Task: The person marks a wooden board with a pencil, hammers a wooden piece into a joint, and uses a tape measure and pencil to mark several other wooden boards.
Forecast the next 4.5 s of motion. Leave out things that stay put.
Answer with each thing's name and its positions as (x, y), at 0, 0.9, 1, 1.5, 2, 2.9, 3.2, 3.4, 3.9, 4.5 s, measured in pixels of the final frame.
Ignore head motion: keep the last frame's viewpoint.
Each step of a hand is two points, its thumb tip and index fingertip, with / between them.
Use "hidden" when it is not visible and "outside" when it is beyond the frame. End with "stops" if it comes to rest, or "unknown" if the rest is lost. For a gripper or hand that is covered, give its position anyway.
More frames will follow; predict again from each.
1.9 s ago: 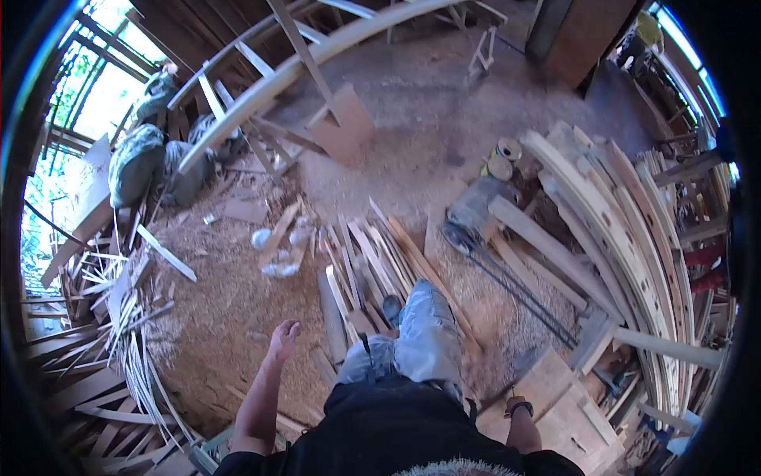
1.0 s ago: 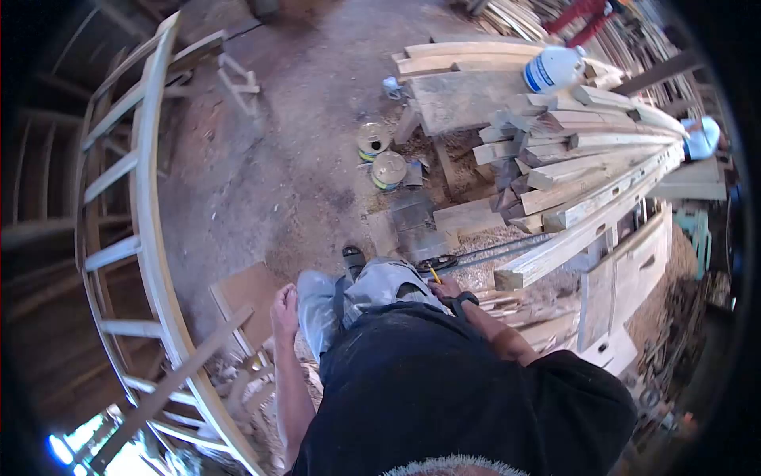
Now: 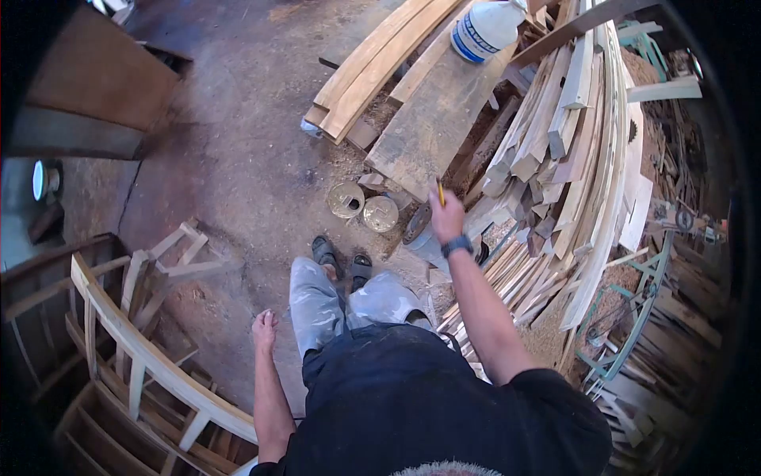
yellow pencil: (441, 193) (474, 71) (479, 75) (460, 127) (450, 125) (410, 88) outside outside hidden hidden
left hand: (269, 307)/(271, 307) (212, 202)/(215, 210) (223, 193)/(226, 201) (233, 195)/(236, 202) (208, 192)/(212, 198) (174, 116)/(177, 124) (183, 46)/(185, 53) (181, 37)/(182, 45) outside unknown
right hand: (432, 190)/(435, 192) (465, 66)/(472, 73) (465, 66)/(467, 71) (466, 104)/(466, 106) (438, 120)/(455, 117) (401, 87)/(407, 88) outside outside unknown

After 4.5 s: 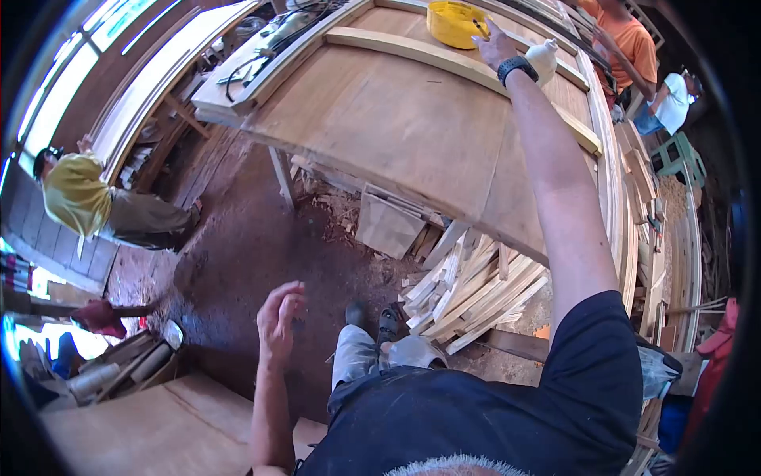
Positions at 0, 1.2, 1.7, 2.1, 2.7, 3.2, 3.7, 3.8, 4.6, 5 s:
yellow pencil: (480, 29) (523, 194) outside outside outside (644, 468) hidden hidden hidden hidden
left hand: (290, 296)/(298, 285) (437, 76)/(434, 76) (470, 345)/(467, 346) (472, 395)/(474, 389) (515, 393)/(513, 391) (541, 371)/(537, 369) (558, 352)/(553, 355) (560, 348)/(555, 350) (609, 247)/(605, 244) (617, 216)/(613, 219)
right hand: (471, 32)/(485, 15) (510, 202)/(506, 183) outside unknown

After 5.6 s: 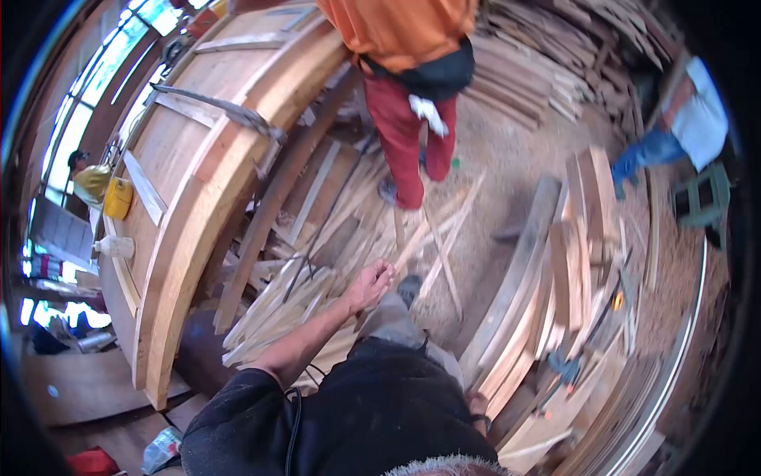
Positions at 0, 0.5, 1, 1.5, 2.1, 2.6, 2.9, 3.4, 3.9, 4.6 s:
claw hammer with wooden handle: hidden hidden hidden hidden hidden hidden hidden (231, 5) (350, 34) (551, 174)
left hand: (390, 271)/(388, 272) (330, 97)/(337, 97) (354, 59)/(355, 57) (350, 70)/(354, 62) (229, 119)/(235, 114) (195, 139)/(195, 140) (201, 141)/(199, 140) (201, 146)/(201, 143) (191, 146)/(193, 142) (381, 129)/(385, 128)
right hand: (470, 389)/(466, 388) (499, 305)/(499, 303) (492, 315)/(493, 315) (491, 307)/(487, 307) (446, 171)/(446, 167) (263, 74)/(263, 66) (231, 60)/(239, 44) (254, 18)/outside (227, 32)/(232, 36) (541, 180)/(545, 172)

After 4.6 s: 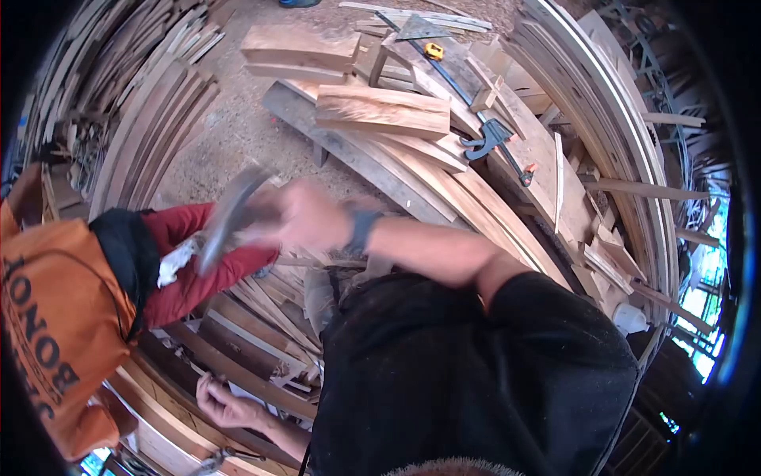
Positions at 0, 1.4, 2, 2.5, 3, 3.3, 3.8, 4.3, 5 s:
claw hammer with wooden handle: (241, 217) (459, 136) (467, 149) (438, 253) (448, 253) (456, 241) (459, 237) (462, 232) (482, 145)
cross-shaped wooden strip and block: (491, 95) (467, 57) (461, 79) (473, 88) (478, 94) stops
left hand: (207, 382)/(205, 375) (417, 97)/(419, 95) (442, 95)/(442, 95) (445, 101)/(445, 100) stops
right hand: (249, 243)/(239, 217) (450, 137)/(458, 138) (452, 136)/(460, 141) (424, 251)/(424, 252) (431, 260)/(434, 262) (438, 250)/(441, 252) (440, 247)/(444, 249) (444, 243)/(448, 244) (471, 175)/(491, 157)

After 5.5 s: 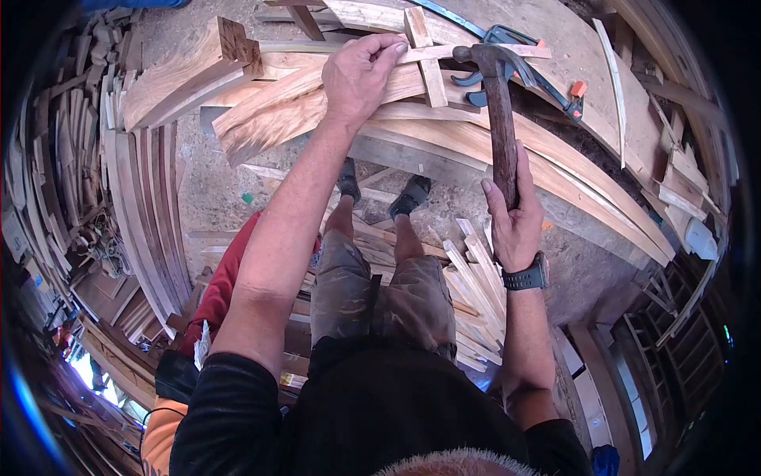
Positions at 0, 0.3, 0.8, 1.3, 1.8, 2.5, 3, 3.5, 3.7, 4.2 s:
claw hammer with wooden handle: (501, 119) (500, 124) (475, 89) (462, 94) (464, 90) (486, 97) (464, 91) (477, 86) (467, 92) (462, 91)
left hand: (402, 44)/(397, 39) (404, 45)/(398, 39) (406, 46)/(403, 40) (400, 49)/(399, 43) (403, 49)/(401, 44) (404, 49)/(399, 45) (404, 52)/(399, 46) (405, 52)/(399, 47) (405, 56)/(398, 44) (393, 68)/(381, 51)
right hand: (490, 181)/(520, 139) (490, 184)/(519, 142) (483, 153)/(508, 100) (484, 156)/(496, 102) (486, 155)/(500, 102) (493, 161)/(512, 109) (487, 156)/(494, 101) (494, 153)/(506, 97) stops

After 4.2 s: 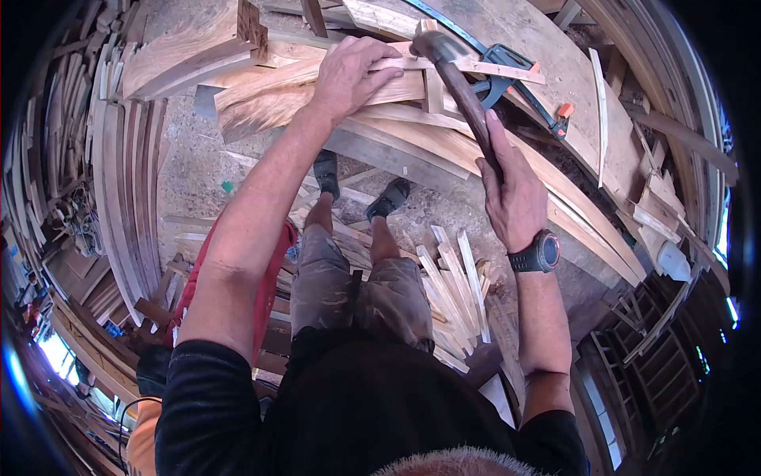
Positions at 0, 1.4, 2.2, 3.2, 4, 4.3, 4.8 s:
claw hammer with wooden handle: (464, 98) (470, 93) (468, 89) (482, 91) (485, 90) (471, 92) (465, 101)
right hand: (483, 159)/(498, 107) (491, 152)/(499, 100) (488, 149)/(493, 97) (493, 147)/(511, 97) (491, 149)/(511, 102) (487, 152)/(498, 101) (482, 155)/(491, 107)

